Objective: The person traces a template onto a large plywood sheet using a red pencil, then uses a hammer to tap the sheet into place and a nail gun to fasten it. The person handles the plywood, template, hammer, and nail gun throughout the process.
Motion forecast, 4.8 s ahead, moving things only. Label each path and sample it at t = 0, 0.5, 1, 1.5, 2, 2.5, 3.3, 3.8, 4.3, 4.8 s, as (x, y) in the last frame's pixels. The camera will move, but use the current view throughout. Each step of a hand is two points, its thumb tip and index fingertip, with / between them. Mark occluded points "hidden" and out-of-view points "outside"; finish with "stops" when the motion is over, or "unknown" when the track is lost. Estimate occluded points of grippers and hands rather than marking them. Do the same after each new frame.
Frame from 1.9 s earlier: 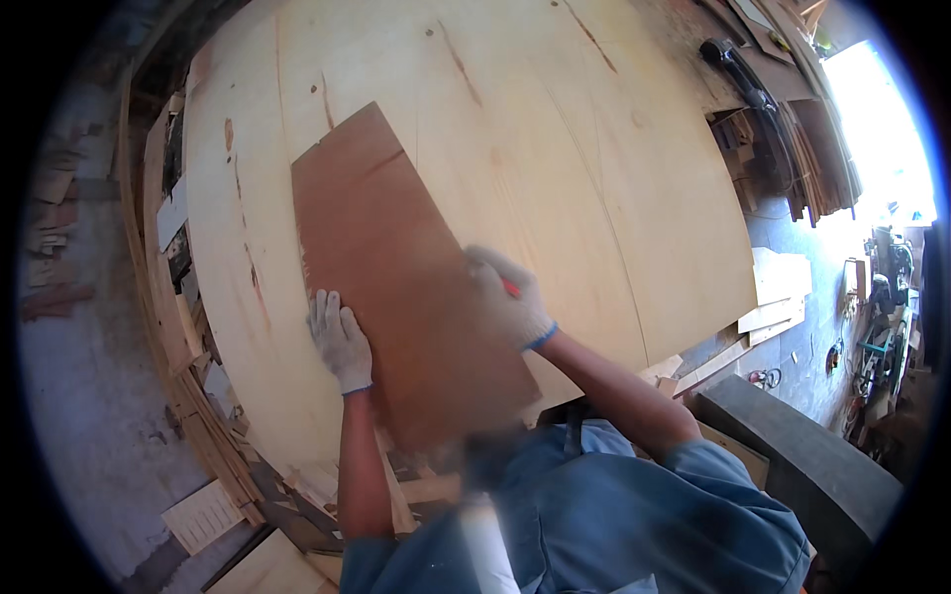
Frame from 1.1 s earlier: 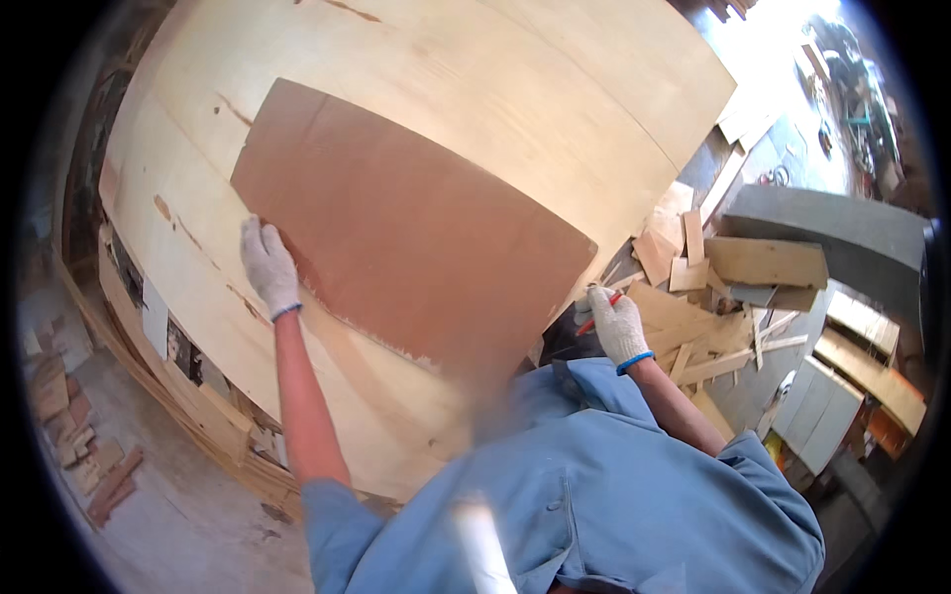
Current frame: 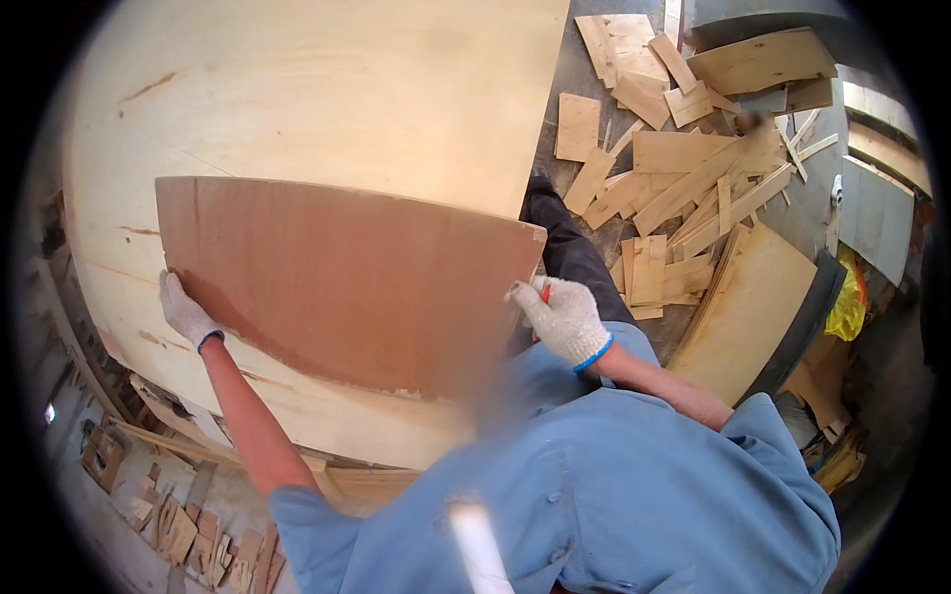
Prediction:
brown wooden template: (357, 282) (350, 305) (343, 295) (336, 293) (336, 289) (329, 283) (339, 284) (377, 294) (365, 284) (355, 286)
red pencil: (545, 293) (540, 319) (528, 285) (514, 279) (517, 276) (526, 275) (531, 266) (539, 260) (530, 240) (507, 240)
left hand: (170, 277)/(166, 270) (176, 296)/(173, 293) (169, 296)/(168, 292) (166, 290)/(166, 287) (167, 291)/(167, 286) (162, 299)/(163, 290) (166, 290)/(163, 285) (338, 354)/(311, 344) (472, 368)/(418, 371) (467, 369)/(421, 376)
right hand: (515, 290)/(513, 306) (511, 317)/(516, 334) (498, 286)/(513, 302) (489, 276)/(506, 298) (493, 278)/(503, 294) (501, 274)/(510, 295) (505, 268)/(522, 295) (492, 246)/(524, 260) (484, 235)/(516, 243) (482, 249)/(511, 268)

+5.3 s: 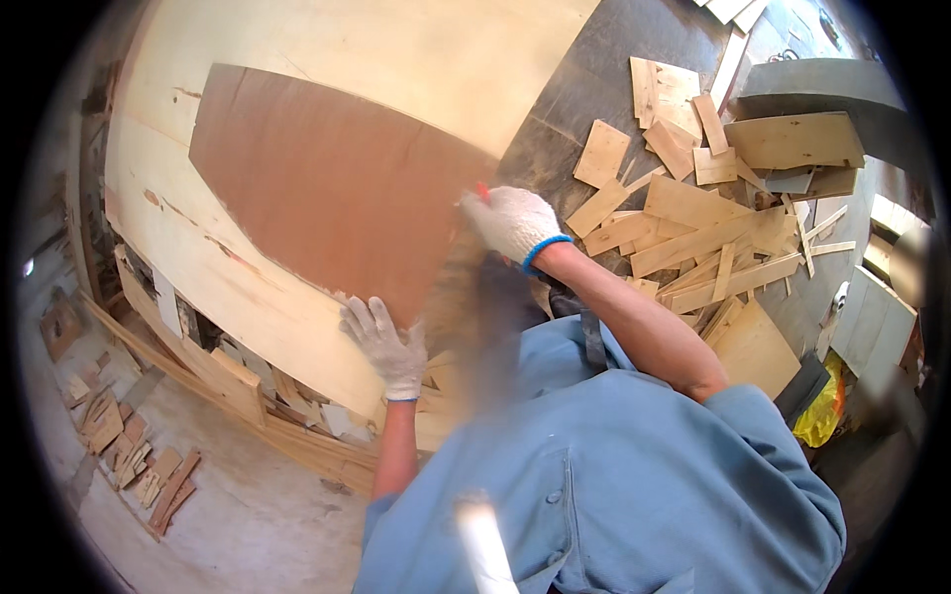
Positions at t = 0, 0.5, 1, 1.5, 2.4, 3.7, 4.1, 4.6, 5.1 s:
brown wooden template: (339, 186) (338, 187) (340, 187) (344, 181) (348, 185) (346, 182) (348, 179) (373, 170) (377, 156)
red pencil: (483, 193) (480, 191) (538, 150) (541, 147) (541, 137) (488, 192) (495, 190) (511, 169) (516, 158)
right hand: (468, 201)/(484, 226) (465, 197)/(482, 214) (511, 143)/(497, 145) (515, 138)/(498, 142) (515, 130)/(500, 136) (479, 195)/(493, 205) (483, 189)/(495, 205) (493, 180)/(509, 191) (496, 171)/(506, 185)

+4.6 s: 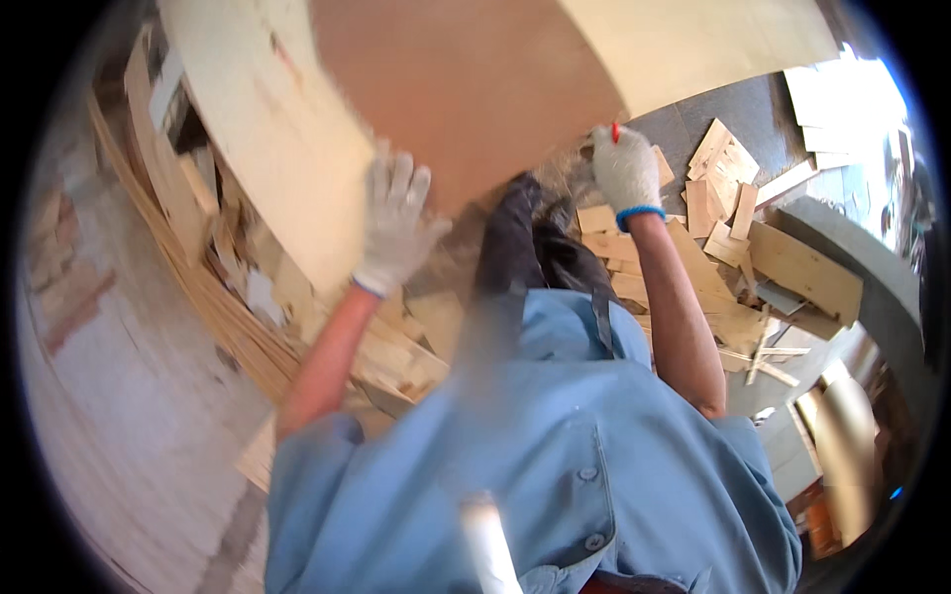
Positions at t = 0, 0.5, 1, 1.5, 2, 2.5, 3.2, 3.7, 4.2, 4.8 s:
brown wooden template: (461, 59) (470, 52) (463, 39) stops
red pencil: (615, 134) (628, 128) (651, 79) outside outside outside (695, 181) (372, 17) (389, 195) (312, 83)
left hand: (444, 222)/(427, 169) (440, 222)/(426, 167) (457, 66)/(435, 23) outside outside outside outside outside outside outside
right hand: (596, 132)/(597, 150) (607, 127)/(600, 144) (654, 35)/(632, 73) outside outside outside (665, 183)/(665, 193) (349, 19)/(363, 27) (384, 221)/(409, 208) (308, 107)/(329, 94)

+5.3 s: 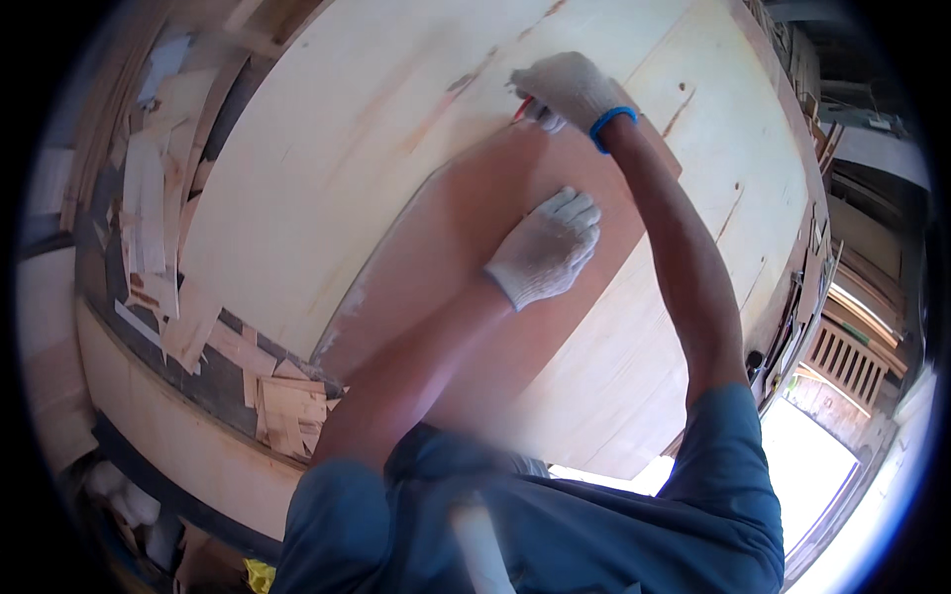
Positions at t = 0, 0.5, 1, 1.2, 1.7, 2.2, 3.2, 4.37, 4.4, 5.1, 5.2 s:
brown wooden template: (490, 267) (490, 267) (490, 267) (490, 267) (490, 267) (490, 267) (490, 267) (486, 260) (488, 269) (596, 370) (607, 386)
red pencil: (523, 108) (650, 78) (648, 84) (677, 124) (703, 180) (687, 205) (694, 160) (528, 395) (527, 404) (580, 458) (587, 459)
left hand: (584, 248)/(584, 233) (581, 253)/(585, 234) (581, 248)/(587, 235) (586, 247)/(591, 237) (568, 249)/(589, 234) (564, 248)/(584, 234) (568, 255)/(586, 237) (389, 248)/(377, 229) (384, 246)/(375, 232) (567, 379)/(568, 374) (601, 394)/(596, 394)
right hand: (510, 75)/(525, 97) (651, 56)/(639, 72) (647, 67)/(634, 75) (680, 101)/(664, 111) (712, 162)/(695, 168) (687, 180)/(672, 194) (692, 137)/(687, 126) (526, 383)/(514, 375) (525, 387)/(512, 380) (583, 451)/(566, 452) (591, 451)/(576, 453)

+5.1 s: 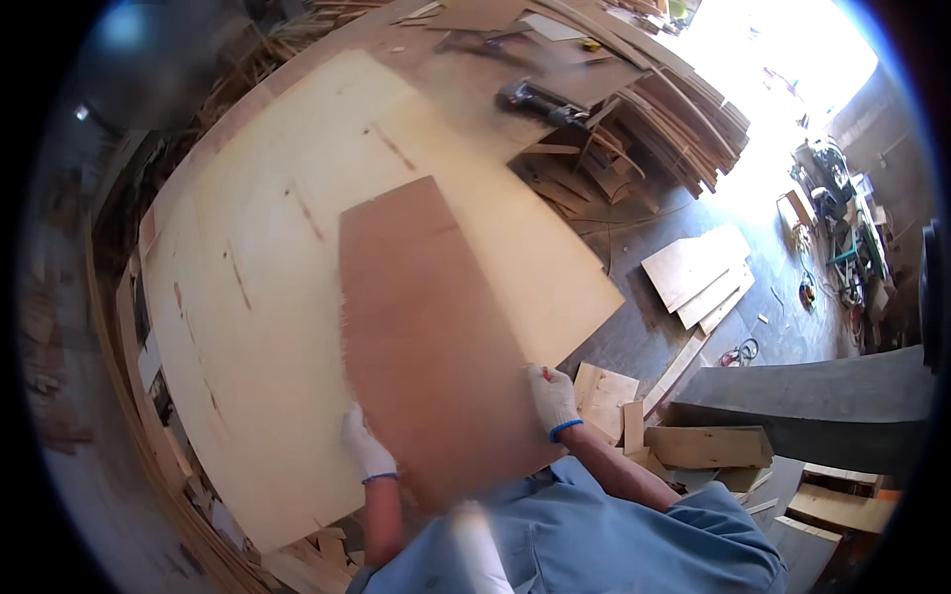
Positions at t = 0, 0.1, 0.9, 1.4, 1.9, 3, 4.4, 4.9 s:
brown wooden template: (431, 342) (472, 322) (593, 141) (572, 51) outside (582, 24) (571, 50) (571, 50)
red pencil: (545, 373) (577, 352) (668, 176) hidden hidden hidden (513, 50) hidden
left hand: (352, 405)/(365, 396) (387, 373)/(401, 371) (490, 334)/(490, 342) (488, 348)/(489, 361) (470, 358)/(475, 374) (460, 356)/(467, 375) (468, 352)/(477, 366) (469, 339)/(480, 353)
right hand: (526, 371)/(531, 387) (562, 347)/(561, 365) (651, 167)/(651, 184) (630, 55)/(633, 71) outside/(617, 10) (623, 32)/(628, 47) (514, 75)/(518, 66) (487, 53)/(497, 58)

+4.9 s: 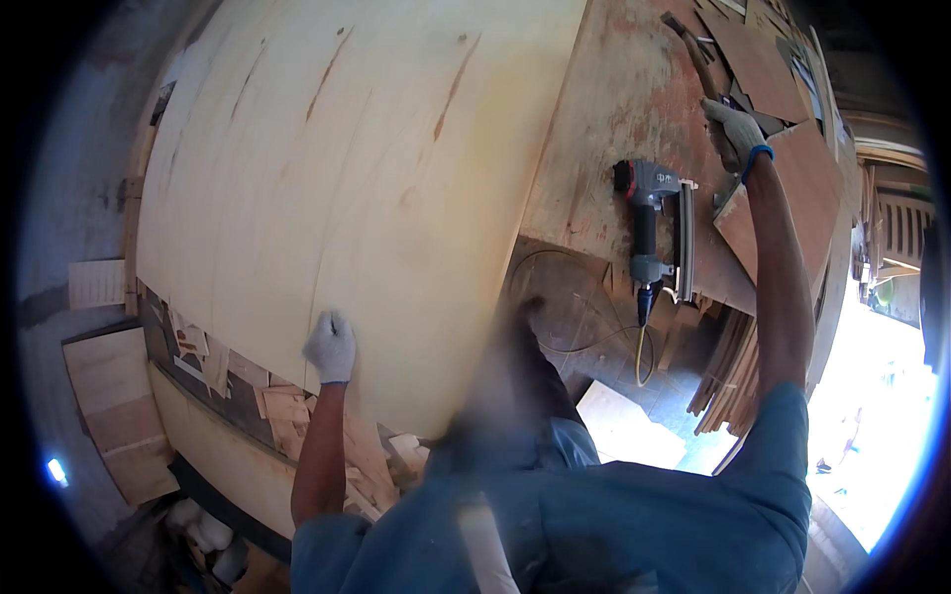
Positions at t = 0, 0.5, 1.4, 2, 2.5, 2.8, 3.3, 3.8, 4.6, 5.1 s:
wooden-handled hammer: (706, 82) (584, 343) (550, 381) (556, 368) (609, 183) (598, 216) stops
large pale plywood sheet: (342, 178) (342, 178) (342, 178) (346, 164) (349, 130) (337, 165) (314, 171) (306, 186) (299, 186) (338, 161)
left hand: (335, 312)/(336, 327) (373, 335)/(367, 323) (339, 401)/(345, 396) (335, 353)/(346, 344) (355, 366)/(348, 353) (257, 330)/(269, 330) (239, 283)/(260, 283) (254, 314)/(273, 319) (195, 281)/(208, 265) (197, 274)/(214, 272)
right hand: (705, 104)/(708, 122) (552, 374)/(556, 370) (528, 395)/(527, 404) (529, 378)/(529, 388) (583, 194)/(588, 204) (618, 250)/(637, 245) (506, 331)/(515, 329) (513, 343)/(521, 341) (539, 367)/(540, 369) (522, 373)/(530, 371)

